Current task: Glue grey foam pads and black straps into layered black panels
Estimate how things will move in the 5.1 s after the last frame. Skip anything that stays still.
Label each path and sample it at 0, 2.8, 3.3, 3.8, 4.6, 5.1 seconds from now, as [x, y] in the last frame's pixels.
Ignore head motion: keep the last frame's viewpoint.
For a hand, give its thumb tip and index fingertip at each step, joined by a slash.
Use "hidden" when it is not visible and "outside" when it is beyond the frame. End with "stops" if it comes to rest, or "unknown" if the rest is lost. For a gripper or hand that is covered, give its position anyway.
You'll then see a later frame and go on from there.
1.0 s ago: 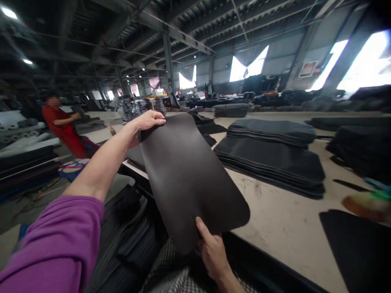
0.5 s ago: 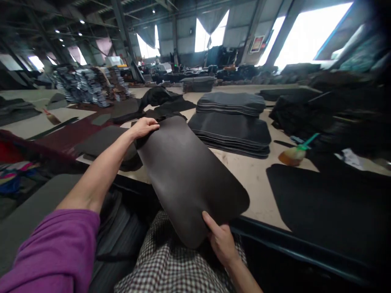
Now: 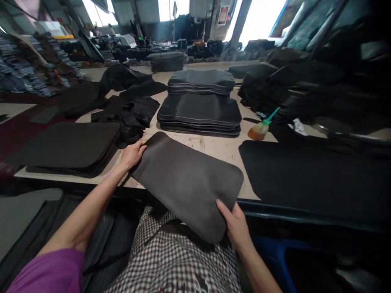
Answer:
dark rounded rectangular panel: [188, 184] [180, 175] [185, 173] [185, 184] [190, 181] [187, 184]
left hand: [147, 146]/[146, 146] [155, 140]/[156, 138] [176, 166]/[180, 152] [163, 150]/[164, 141] [211, 237]/[209, 201] [164, 204]/[159, 200]

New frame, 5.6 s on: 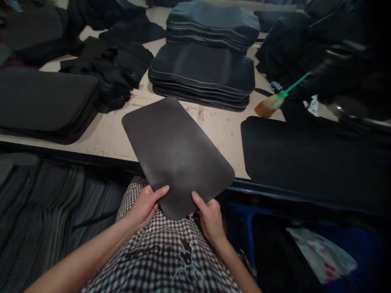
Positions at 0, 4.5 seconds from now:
left hand: [170, 186]/[172, 179] [168, 140]/[170, 136]

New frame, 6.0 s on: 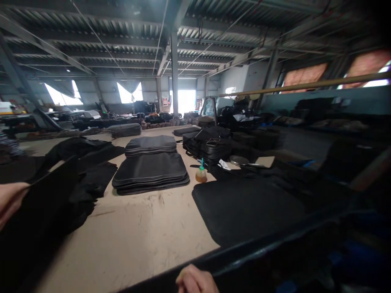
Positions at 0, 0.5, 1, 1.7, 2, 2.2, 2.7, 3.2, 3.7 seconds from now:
dark rounded rectangular panel: hidden [130, 222] outside [142, 234] [132, 194] [139, 254] [140, 272] [136, 216] [136, 241]

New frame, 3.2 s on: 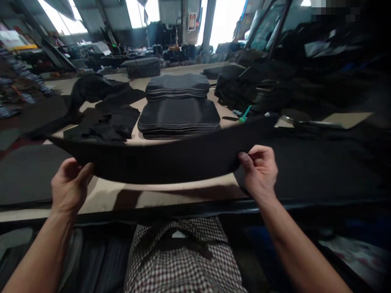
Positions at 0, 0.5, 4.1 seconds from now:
dark rounded rectangular panel: [168, 160] [167, 180] outside
right hand: [239, 154]/[245, 153] [215, 161]/[214, 154] outside

